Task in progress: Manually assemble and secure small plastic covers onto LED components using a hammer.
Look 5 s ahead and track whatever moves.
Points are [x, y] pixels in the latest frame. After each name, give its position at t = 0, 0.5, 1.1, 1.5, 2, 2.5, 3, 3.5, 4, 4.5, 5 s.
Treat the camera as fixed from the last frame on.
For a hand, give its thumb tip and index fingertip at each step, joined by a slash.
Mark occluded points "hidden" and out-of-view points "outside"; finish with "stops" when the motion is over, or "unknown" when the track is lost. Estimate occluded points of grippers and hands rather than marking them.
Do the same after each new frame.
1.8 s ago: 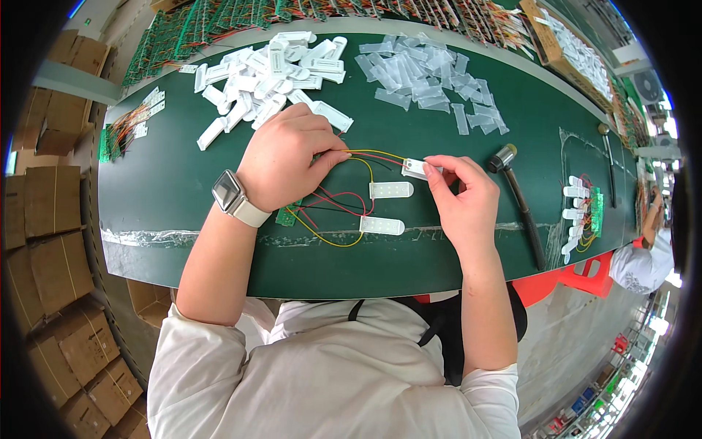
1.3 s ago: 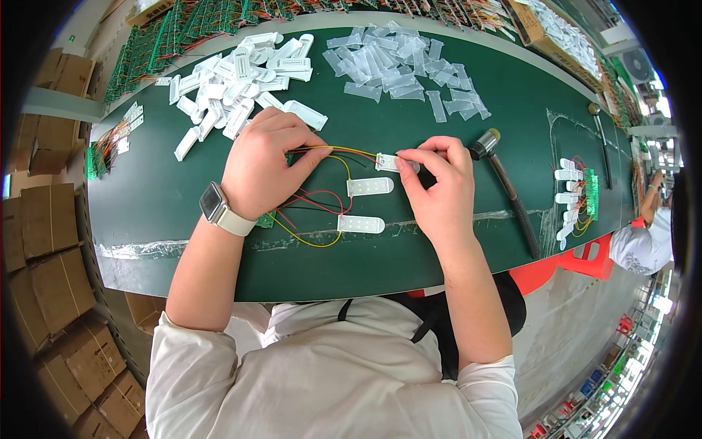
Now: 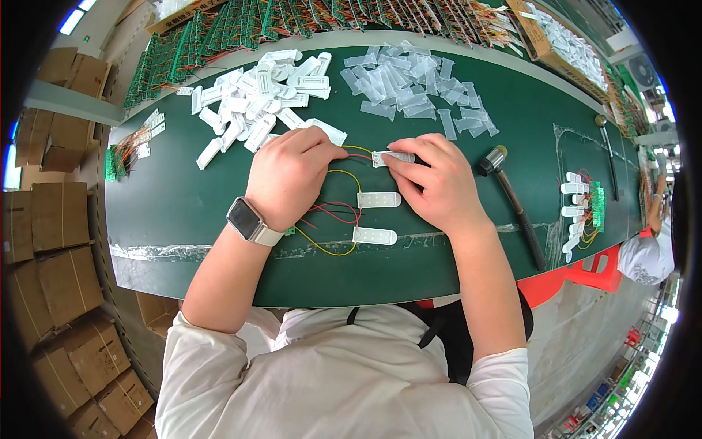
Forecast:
green circuit board with three wired LED modules: [335, 203] [333, 197] [332, 197] [330, 197] [332, 197] [333, 198] [333, 197] [334, 197] [344, 203] [354, 202] [354, 201]
clear plastic cover: hidden hidden hidden hidden hidden hidden hidden hidden hidden [419, 99] [437, 160]
left hand: [325, 159]/[337, 156] [341, 152]/[340, 146] [353, 159]/[367, 143] [352, 154]/[362, 144] [358, 166]/[367, 141] [359, 167]/[364, 134] [358, 173]/[358, 135] [363, 174]/[363, 133] [366, 183]/[370, 138] [376, 183]/[376, 140] [378, 181]/[377, 137]
right hand: [397, 170]/[390, 162] [388, 163]/[386, 157] [385, 164]/[386, 158] [385, 164]/[384, 158] [387, 164]/[384, 158] [387, 160]/[385, 155] [384, 158]/[386, 150] [394, 159]/[395, 133] [425, 137]/[428, 114] [417, 110]/[418, 98] [440, 172]/[435, 157]

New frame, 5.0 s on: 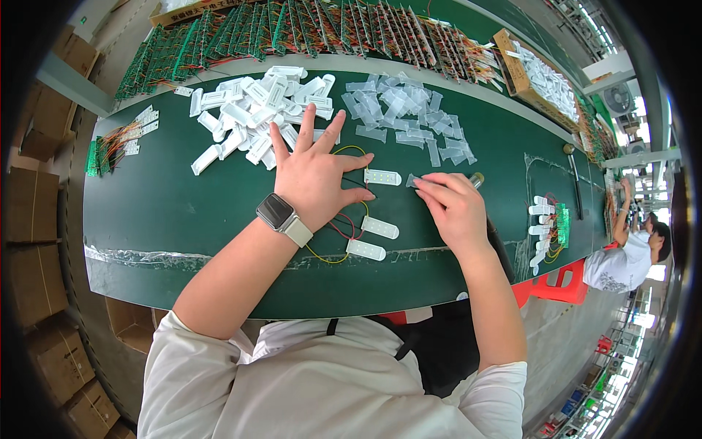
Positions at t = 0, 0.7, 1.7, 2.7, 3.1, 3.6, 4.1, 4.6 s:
green circuit board with three wired LED modules: [341, 218] [341, 219] [340, 219] [344, 220] [342, 216] [342, 215] [338, 210] [334, 201]
clear plastic cover: [420, 183] [384, 177] [384, 176] [386, 174] [382, 170] [385, 172] [383, 169] [379, 163]
right hand: [422, 195]/[418, 181] [384, 190]/[382, 169] [377, 189]/[378, 168] [366, 173]/[386, 161] [364, 172]/[394, 171] [386, 174]/[408, 169] [383, 173]/[410, 169] [379, 166]/[388, 151]

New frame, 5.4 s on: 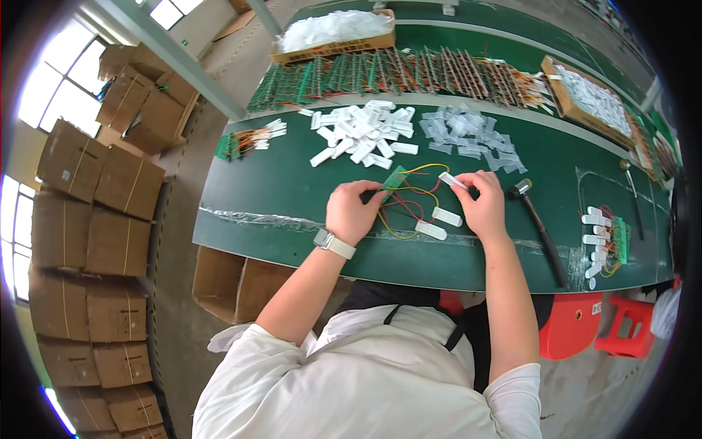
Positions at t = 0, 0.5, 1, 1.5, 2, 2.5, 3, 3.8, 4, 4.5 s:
green circuit board with three wired LED modules: [417, 199] [428, 200] [518, 198] [596, 219] [589, 210] hidden hidden hidden hidden hidden
white plastic LED housing: [453, 182] [460, 190] [516, 257] hidden hidden hidden hidden hidden hidden hidden
clear plastic cover: [453, 181] [460, 190] [514, 257] hidden hidden hidden hidden hidden hidden hidden
bunch of circuit boards with covered LED modules: [604, 241] [604, 241] [604, 241] [604, 241] [593, 236] [595, 232] [580, 232] [536, 114] [307, 138] [171, 313]
left hand: [380, 196]/[373, 188] [400, 188]/[397, 177] [517, 143]/[517, 131] [607, 197]/[607, 194] [598, 210]/[609, 198] [593, 212]/[619, 213] [589, 215]/[595, 213] [524, 95]/[524, 66] [261, 130]/[278, 105] [161, 309]/[166, 307]
right hand: [451, 187]/[455, 179] [440, 189]/[444, 185] [538, 259]/[551, 221] [616, 233]/[625, 235] [601, 229]/[623, 219] [599, 232]/[628, 209] [615, 235]/[643, 228] [628, 211]/[645, 213] [637, 196]/[654, 189] [458, 231]/[452, 189]

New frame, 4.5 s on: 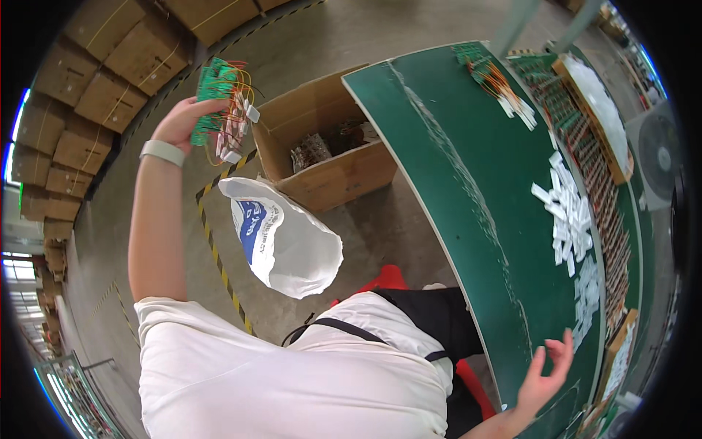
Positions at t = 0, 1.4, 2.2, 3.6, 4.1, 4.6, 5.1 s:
bunch of circuit boards with bare LED strips: [495, 83] [495, 83] [498, 91] [489, 147] [501, 152] stops
left hand: [226, 99]/[231, 100] [347, 109]/[347, 120] [477, 63]/[450, 30] [442, 91]/[434, 69] [423, 115]/[410, 101] [426, 111]/[417, 101] [437, 121]/[435, 113]
right hand: [538, 352]/[565, 330] [459, 314]/[458, 289] [438, 360]/[453, 340] [470, 404]/[502, 394] [469, 401]/[497, 396] [475, 404]/[497, 393] [475, 404]/[495, 393]

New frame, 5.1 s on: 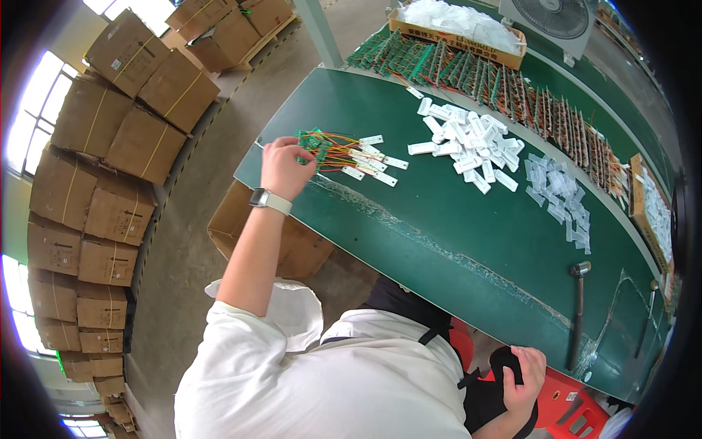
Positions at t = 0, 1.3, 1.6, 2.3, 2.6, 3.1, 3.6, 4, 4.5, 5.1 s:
green circuit board with two wired LED strips: [338, 160] [471, 191] [513, 214] [487, 230] [486, 228] [486, 224] [485, 225] [489, 225] stops
white plastic LED housing: hidden [504, 232] [520, 259] [519, 258] [517, 257] [523, 255] [520, 255] stops
left hand: [312, 161]/[308, 156] [436, 172]/[429, 160] [475, 186]/[473, 179] [446, 207]/[452, 199] [489, 250]/[499, 244] [490, 241]/[495, 240] [492, 242]/[499, 242] [495, 241]/[501, 241] [481, 245]/[491, 244] [492, 249]/[504, 238]
right hand: [504, 371]/[516, 352] [496, 240]/[498, 218] [511, 264]/[527, 250] [510, 265]/[516, 256] [510, 262]/[515, 255] [515, 263]/[518, 251] [513, 267]/[514, 257] stops

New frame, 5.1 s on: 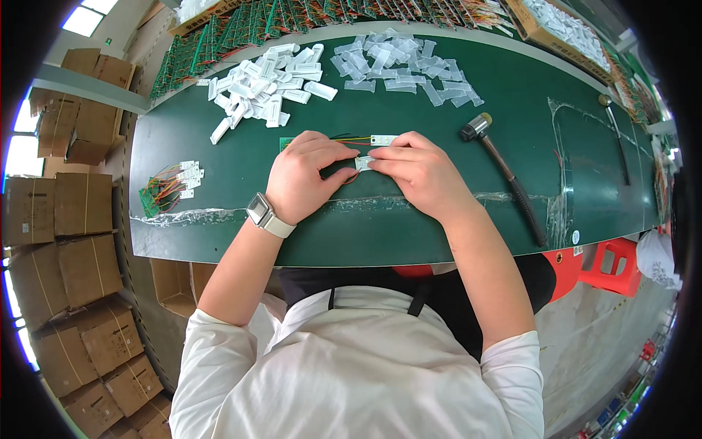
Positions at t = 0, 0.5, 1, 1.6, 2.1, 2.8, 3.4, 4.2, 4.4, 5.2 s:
green circuit board with two wired LED strips: [332, 150] [334, 151] [336, 152] [346, 135] [348, 136] [349, 134] [351, 132] [351, 133] [351, 132] hidden
clear plastic cover: hidden hidden hidden hidden hidden [438, 98] [416, 155] [407, 169] [408, 174] [381, 163]
left hand: [349, 171]/[352, 152] [358, 181]/[358, 152] stops
right hand: [388, 173]/[374, 164] [388, 173]/[374, 163] [387, 175]/[375, 164] [388, 173]/[379, 163] [404, 147]/[403, 129] [438, 106]/[438, 85] [422, 165]/[417, 146] [415, 174]/[409, 165] [412, 180]/[407, 168] [382, 175]/[378, 158]

